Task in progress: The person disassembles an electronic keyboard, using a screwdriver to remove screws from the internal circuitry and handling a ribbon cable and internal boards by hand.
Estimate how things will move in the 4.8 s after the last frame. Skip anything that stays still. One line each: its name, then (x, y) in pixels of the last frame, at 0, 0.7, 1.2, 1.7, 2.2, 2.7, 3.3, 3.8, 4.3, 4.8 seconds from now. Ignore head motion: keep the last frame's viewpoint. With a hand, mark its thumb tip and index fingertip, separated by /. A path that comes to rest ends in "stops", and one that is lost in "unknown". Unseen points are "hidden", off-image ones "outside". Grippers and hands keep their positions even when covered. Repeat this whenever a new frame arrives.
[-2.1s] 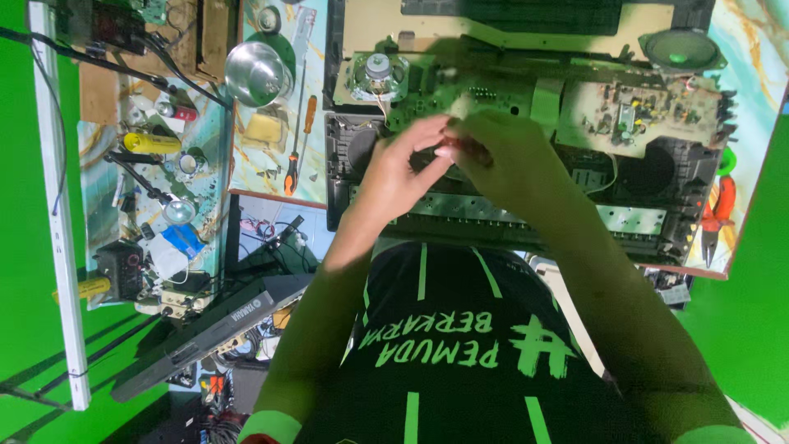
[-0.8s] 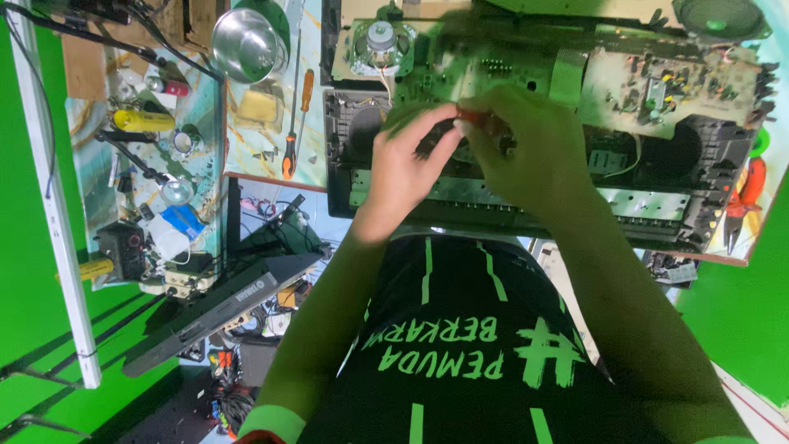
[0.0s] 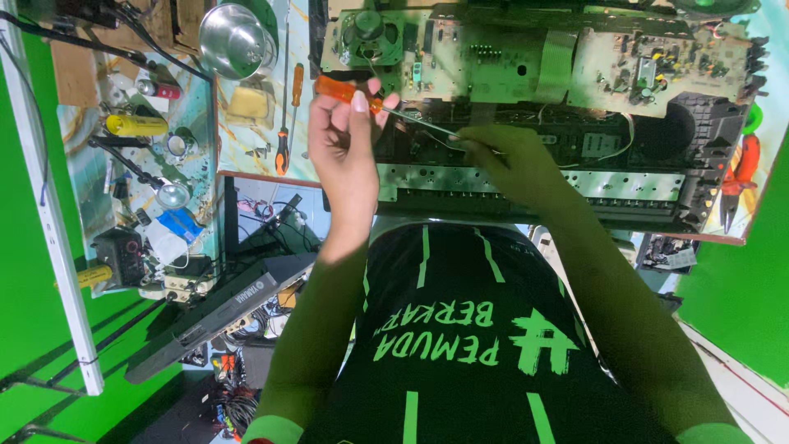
screwdriver with translucent orange-red handle: (380, 107) (432, 181) (429, 202) stops
left hand: (361, 101)/(355, 91) (425, 183)/(426, 170) (443, 190)/(440, 167) (479, 190)/(474, 183) (582, 175)/(582, 155) outside outside outside outside (685, 100)/(683, 93)
right hand: (472, 148)/(458, 136) (506, 190)/(504, 180) (494, 193)/(498, 181) (532, 201)/(533, 191) (643, 195)/(651, 190) outside outside outside outside (736, 101)/(744, 76)

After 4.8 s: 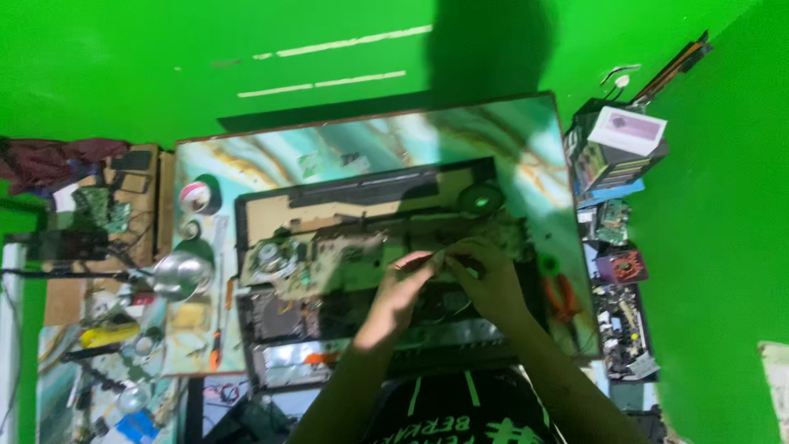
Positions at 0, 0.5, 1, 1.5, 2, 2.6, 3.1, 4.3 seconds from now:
left hand: (437, 264)/(441, 258) (340, 363)/(348, 351) (325, 363)/(336, 350) (313, 340)/(325, 325) (298, 336)/(303, 310) (307, 326)/(317, 316) (312, 321)/(323, 313) (315, 316)/(329, 311)
right hand: (452, 264)/(450, 250) (346, 368)/(345, 356) (330, 354)/(333, 345) (315, 326)/(318, 316) (321, 311)/(329, 307) (333, 305)/(349, 300) (327, 310)/(337, 311) (326, 306)/(335, 302)

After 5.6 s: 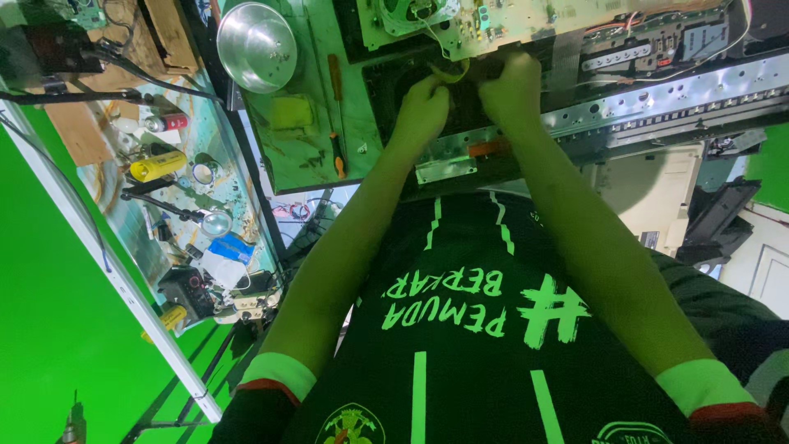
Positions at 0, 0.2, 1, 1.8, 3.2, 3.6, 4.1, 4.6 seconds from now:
screwdriver with translucent orange-red handle: (498, 147) (498, 147) (498, 147) hidden (588, 78) (569, 75) (535, 33) (525, 20)
left hand: (442, 85)/(451, 78) (443, 87)/(452, 85) (452, 93)/(451, 82) (517, 129)/(519, 103) (532, 121)/(531, 79) (499, 94)/(499, 71) (468, 68)/(451, 68) (458, 64)/(453, 50)
right hand: (477, 73)/(480, 58) (477, 73)/(483, 62) (468, 72)/(476, 62) (539, 117)/(536, 92) (552, 98)/(560, 91) (518, 90)/(517, 84) (494, 47)/(494, 52) (489, 45)/(494, 39)

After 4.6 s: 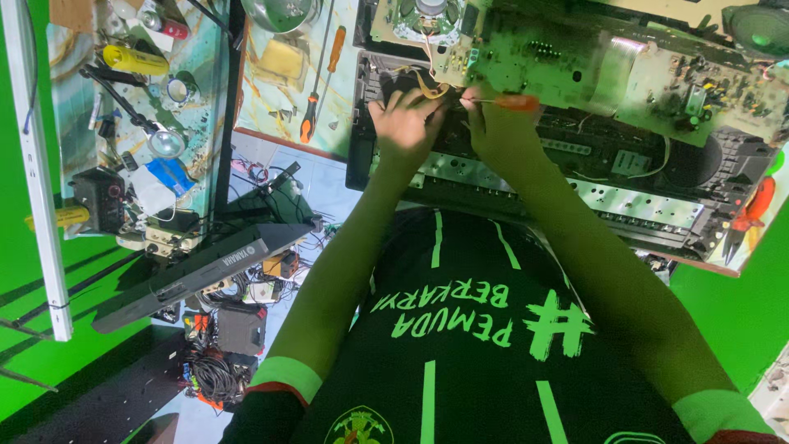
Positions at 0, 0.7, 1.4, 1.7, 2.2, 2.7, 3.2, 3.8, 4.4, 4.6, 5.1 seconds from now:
screwdriver with translucent orange-red handle: (501, 102) (492, 82) (488, 81) (487, 86) (490, 85) (483, 83) (471, 94) (473, 109) (479, 110) (473, 117) (484, 109)
left hand: (439, 111)/(440, 99) (445, 114)/(443, 98) (445, 114)/(436, 108) (444, 116)/(435, 109) (446, 116)/(437, 108) (444, 120)/(439, 112) (447, 117)/(440, 109) (479, 115)/(482, 85) (475, 123)/(490, 108) (461, 122)/(478, 108) (470, 119)/(479, 93)
right hand: (466, 108)/(472, 105) (460, 95)/(463, 92) (457, 99)/(461, 98) (458, 101)/(460, 99) (459, 101)/(461, 99) (455, 103)/(458, 102) (454, 109)/(463, 104) (465, 112)/(467, 114) (486, 121)/(476, 94) (478, 126)/(472, 103) (476, 120)/(479, 98)

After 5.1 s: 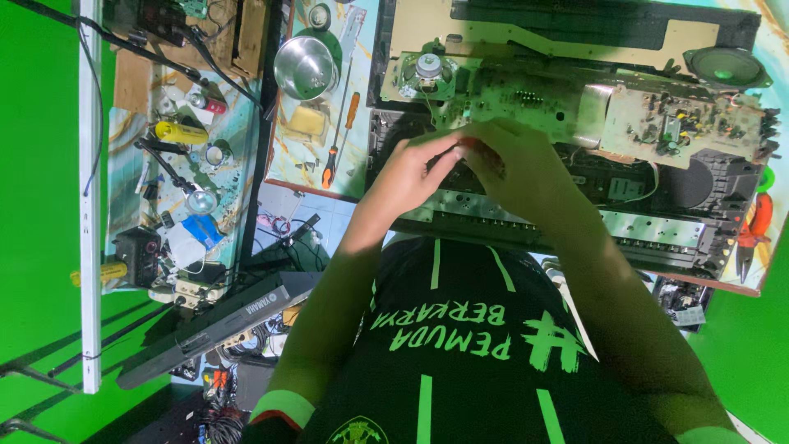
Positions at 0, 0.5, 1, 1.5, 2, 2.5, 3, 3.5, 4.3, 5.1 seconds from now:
screwdriver with translucent orange-red handle: (469, 144) (468, 140) (464, 142) (459, 141) (460, 139) (455, 128) (448, 116) (435, 112) (432, 117) (402, 161)
left hand: (459, 154)/(464, 132) (461, 155)/(468, 130) (465, 153)/(467, 136) (463, 150)/(458, 133) (465, 144)/(468, 125) (456, 133)/(449, 107) (446, 129)/(446, 108) (436, 123)/(425, 104) (435, 117)/(427, 109) (386, 144)/(364, 128)
right hand: (461, 152)/(461, 134) (462, 146)/(464, 136) (455, 150)/(462, 138) (452, 143)/(462, 141) (455, 144)/(458, 136) (458, 137)/(456, 115) (453, 117)/(446, 102) (434, 117)/(441, 106) (427, 115)/(421, 111) (475, 182)/(471, 173)

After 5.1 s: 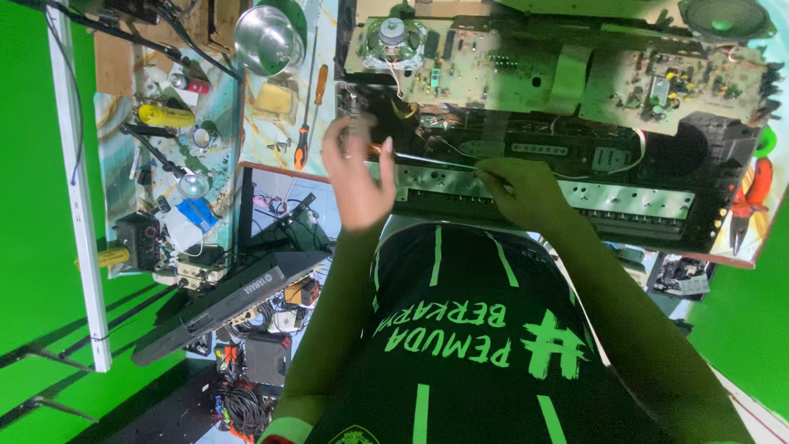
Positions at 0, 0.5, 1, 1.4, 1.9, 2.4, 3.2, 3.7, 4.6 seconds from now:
screwdriver with translucent orange-red handle: (404, 157) (461, 174) hidden hidden hidden hidden (418, 188) (418, 188) hidden
left hand: (387, 144)/(363, 129) (447, 180)/(456, 167) (470, 184)/(476, 173) (471, 141)/(467, 125) (430, 133)/(430, 136) (431, 133)/(431, 137) (477, 152)/(480, 133) (479, 151)/(483, 112) (470, 197)/(477, 180)
right hand: (482, 176)/(477, 165) (518, 183)/(513, 169) (534, 191)/(536, 183) (531, 143)/(533, 129) (491, 132)/(497, 113) (504, 123)/(501, 110) (567, 147)/(571, 130) (561, 130)/(565, 130) (533, 203)/(537, 187)

